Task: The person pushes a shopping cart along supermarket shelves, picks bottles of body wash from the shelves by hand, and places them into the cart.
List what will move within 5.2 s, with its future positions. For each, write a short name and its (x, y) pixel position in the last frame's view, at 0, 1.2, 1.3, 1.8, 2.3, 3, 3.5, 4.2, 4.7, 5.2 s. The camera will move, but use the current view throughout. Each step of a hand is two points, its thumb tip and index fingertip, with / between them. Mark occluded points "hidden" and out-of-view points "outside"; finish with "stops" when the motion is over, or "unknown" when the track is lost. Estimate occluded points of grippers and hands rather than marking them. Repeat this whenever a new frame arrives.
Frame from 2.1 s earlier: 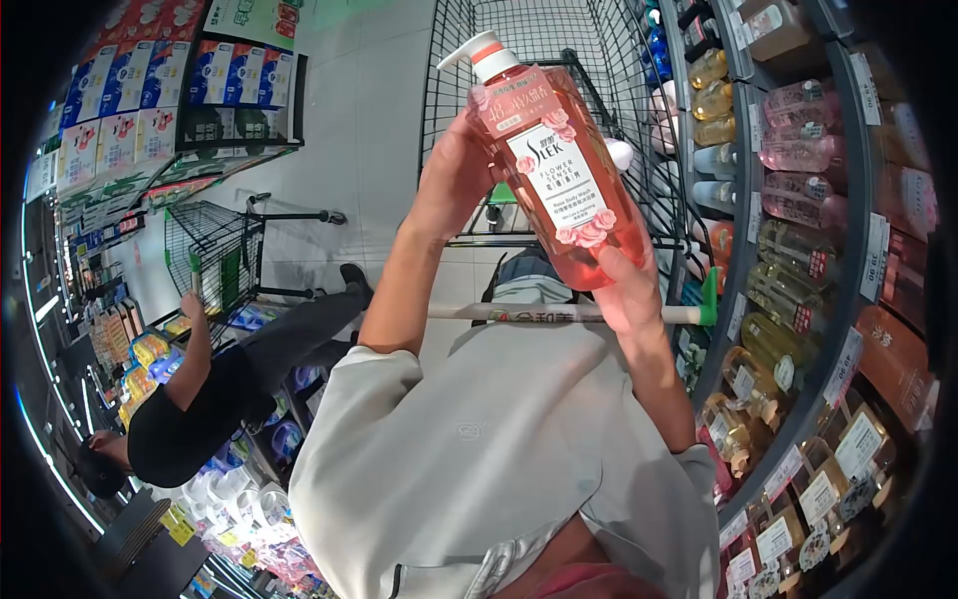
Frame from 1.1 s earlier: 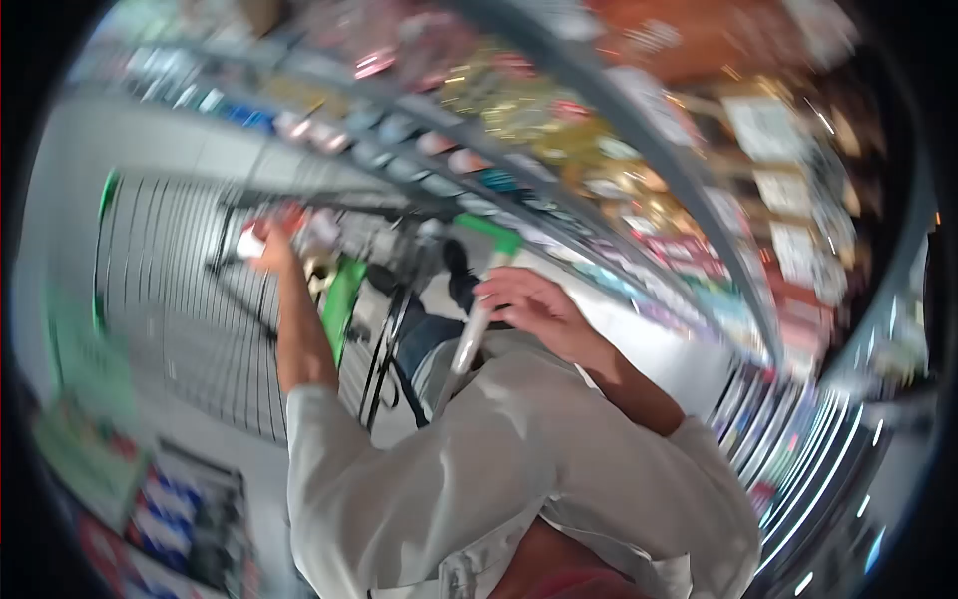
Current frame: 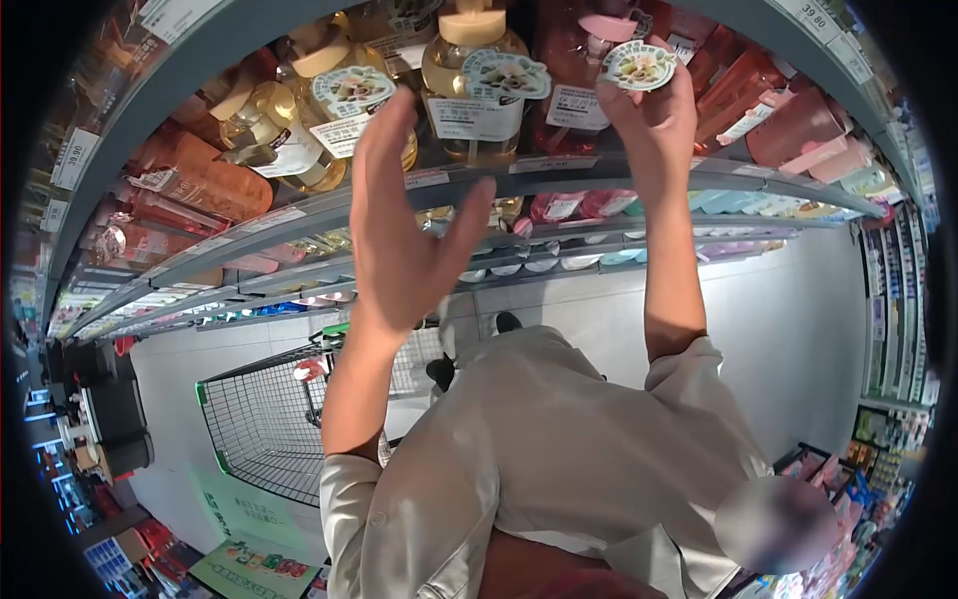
wire shopping cart with green trim: (284, 412) (284, 412) (284, 412) (284, 412) (284, 412) (284, 412) (290, 419) (256, 425) (251, 421) (256, 427)
yellow bottle with tan pump: (473, 90) (281, 470) (277, 468) (316, 393) (265, 388) stops
pink bottle with pink pump: (576, 82) (405, 381) (368, 404) (273, 446) (290, 419) (313, 425) (333, 410) (269, 406) stops
left hand: (479, 202)/(398, 108) (291, 456)/(252, 469) (285, 458)/(257, 471) (319, 396)/(296, 393) (296, 427)/(289, 423) (288, 423)/(298, 414) (315, 404)/(324, 395) (298, 441)/(284, 430) (293, 427)/(286, 420) (291, 428)/(281, 422)
right hand: (596, 83)/(644, 42) (441, 414)/(375, 348) (398, 434)/(342, 377) (320, 471)/(276, 411) (321, 439)/(290, 392) (323, 425)/(306, 416) (337, 413)/(316, 407) (287, 417)/(278, 412) (240, 256)/(225, 234) (169, 202)/(168, 154)

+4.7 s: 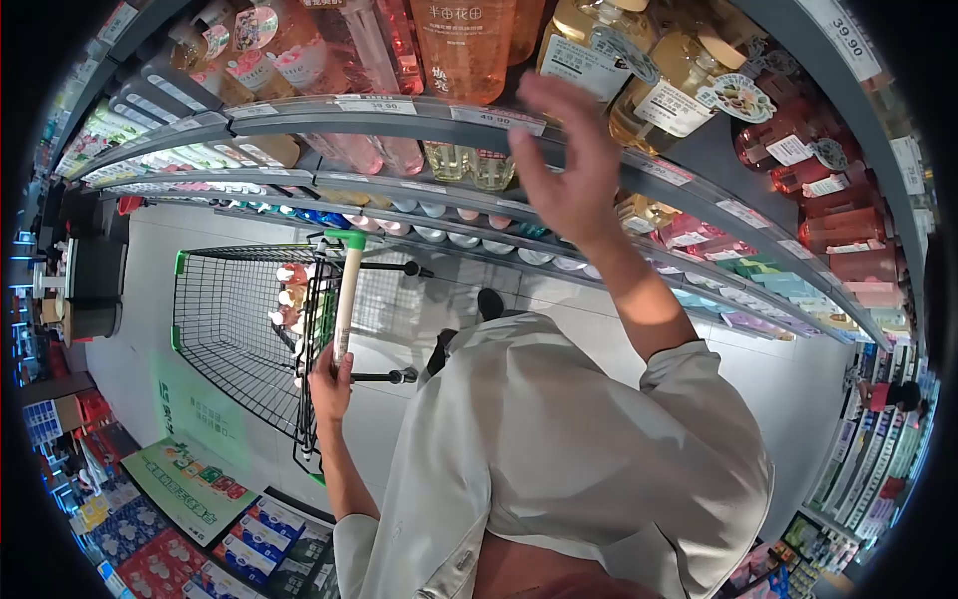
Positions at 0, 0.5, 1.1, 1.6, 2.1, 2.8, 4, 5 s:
orange bottle with peach pump: (467, 42) (459, 41) (361, 305) (342, 341) (310, 358) (237, 393) (248, 339) (248, 339)
angular translucent red bottle: (374, 45) (374, 45) (374, 45) (374, 45) (352, 29) (245, 186) (215, 363) (295, 364)
left hand: (349, 354)/(335, 343) (347, 356)/(332, 344) (323, 319)/(338, 269) (278, 368)/(325, 286) (258, 399)/(292, 322) (212, 393)/(230, 377) (209, 374)/(232, 348) (277, 350)/(282, 358)
right hand: (504, 136)/(515, 102) (427, 15)/outside (360, 345)/(268, 273) (355, 402)/(285, 361) (320, 36)/outside (259, 193)/(244, 95) (219, 375)/(193, 358) (308, 316)/(299, 301)

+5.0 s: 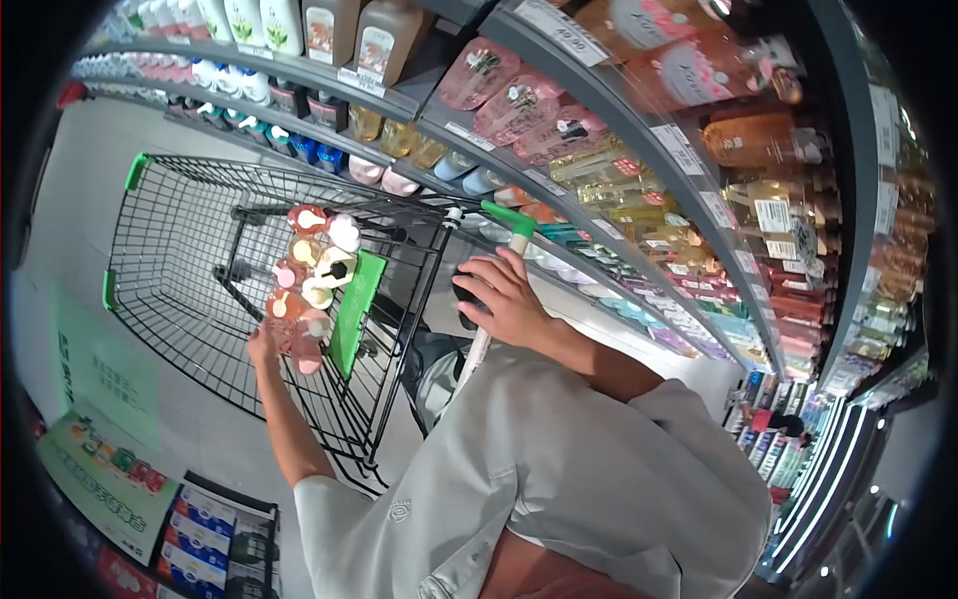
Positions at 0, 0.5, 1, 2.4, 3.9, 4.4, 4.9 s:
wire shopping cart with green trim: (292, 292) (250, 282) (226, 267) (215, 260) (215, 260) (218, 250) (206, 247)
angular translucent red bottle: (284, 337) (228, 313) stops
pink floral Kustie bottle: (696, 72) (696, 72) (700, 70) (340, 330) (141, 184) stops
amber floral Kustie bottle: (644, 18) (644, 18) (644, 18) (641, 25) (291, 256) (228, 264) (217, 253)
left hand: (266, 318)/(262, 328) (428, 359)/(403, 331) (378, 330)/(358, 301) (311, 335)/(370, 266) (159, 271)/(190, 240) (198, 231)/(210, 233) (183, 237)/(183, 242)
right hand: (466, 303)/(459, 283) (417, 280)/(415, 271) (690, 63)/(732, 67) (630, 2)/(690, 3) (209, 265)/(167, 261) (328, 222)/(318, 195) (325, 211)/(319, 196)

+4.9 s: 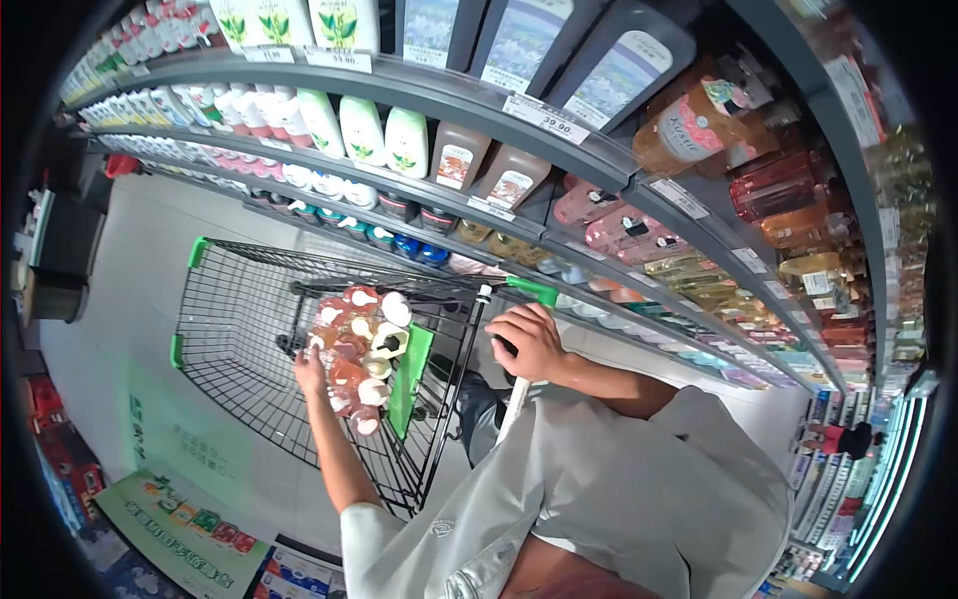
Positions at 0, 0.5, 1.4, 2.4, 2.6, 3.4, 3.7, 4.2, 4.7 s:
wire shopping cart with green trim: (337, 352) (287, 342) (235, 314) (193, 294) (187, 291) (177, 277) (178, 271) (159, 269) (132, 310)
amber floral Kustie bottle: (320, 343) (217, 298) stops
white bottle with pale green cap: (343, 22) (343, 22) (343, 22) (343, 22) outside outside outside (328, 1) (235, 295)
left hand: (311, 343)/(307, 346) (443, 394)/(416, 366) (327, 350)/(308, 354) (277, 336)/(270, 317) (277, 341)/(272, 318) (247, 335)/(228, 298) (253, 328)/(236, 294) (239, 315)/(230, 288) (149, 297)/(163, 267)
right hand: (496, 342)/(490, 330) (406, 306)/(402, 299) (450, 315)/(439, 297) outside outside (340, 143)/(343, 104) outside (289, 10)/outside (172, 311)/(147, 289)

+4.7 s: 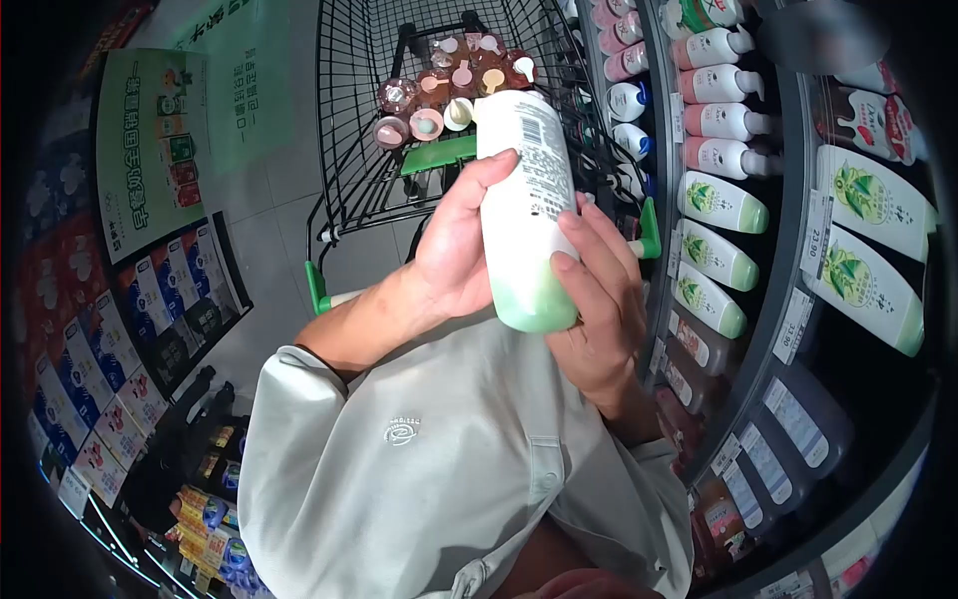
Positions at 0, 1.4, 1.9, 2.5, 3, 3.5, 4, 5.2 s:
wire shopping cart with green trim: (442, 97) outside outside outside outside outside outside hidden
white bottle with pale green cap: (527, 210) outside stops
left hand: (499, 148)/(563, 166) (427, 151)/(434, 118) (445, 65)/(457, 32) outside outside outside outside outside
right hand: (534, 288)/(565, 262) (493, 113)/(500, 94) outside unknown

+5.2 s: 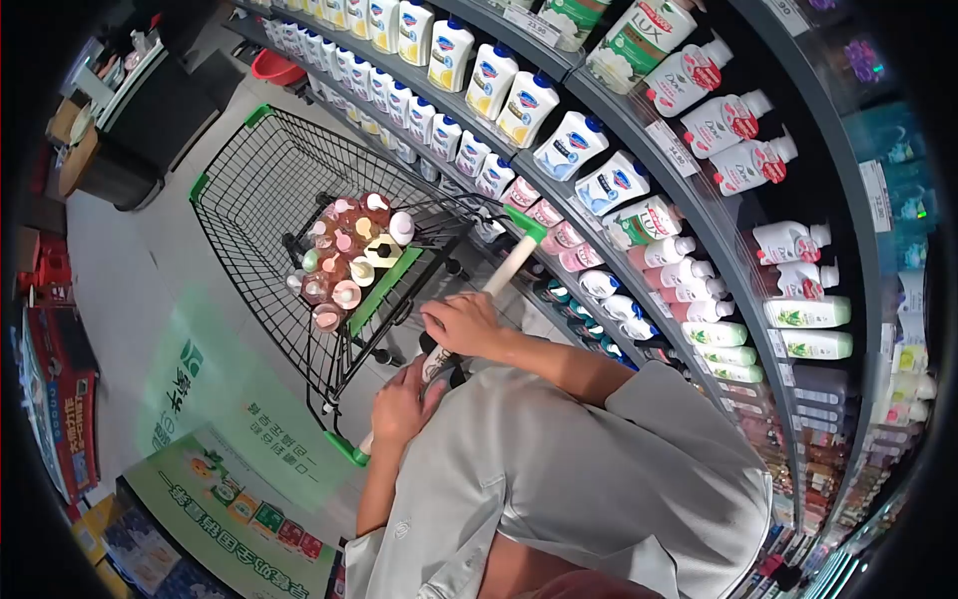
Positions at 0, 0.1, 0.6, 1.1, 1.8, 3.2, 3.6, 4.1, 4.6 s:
wire shopping cart with green trim: (329, 247) (321, 245) (301, 208) (296, 180) (254, 155) (288, 141) (278, 142) (281, 159) (281, 159)
white and green Lux bottle: hidden hidden outside outside outside (322, 161) (312, 158) (293, 126) (293, 126)
white Safeguard bottle with blue pump: hidden hidden hidden outside outside outside outside outside (315, 94)
left hand: (428, 373)/(412, 347) (431, 367)/(413, 344) (398, 324)/(386, 326) (388, 309)/(376, 299) (326, 210)/(333, 193) (316, 147)/(325, 150) (302, 143)/(311, 155) (289, 185)/(301, 182) (258, 129)/(300, 108)
right hand: (430, 315)/(428, 308) (420, 311)/(420, 306) (468, 170)/(463, 140) outside outside (390, 201)/(384, 174) (386, 191)/(383, 171) outside (304, 68)/(292, 41)

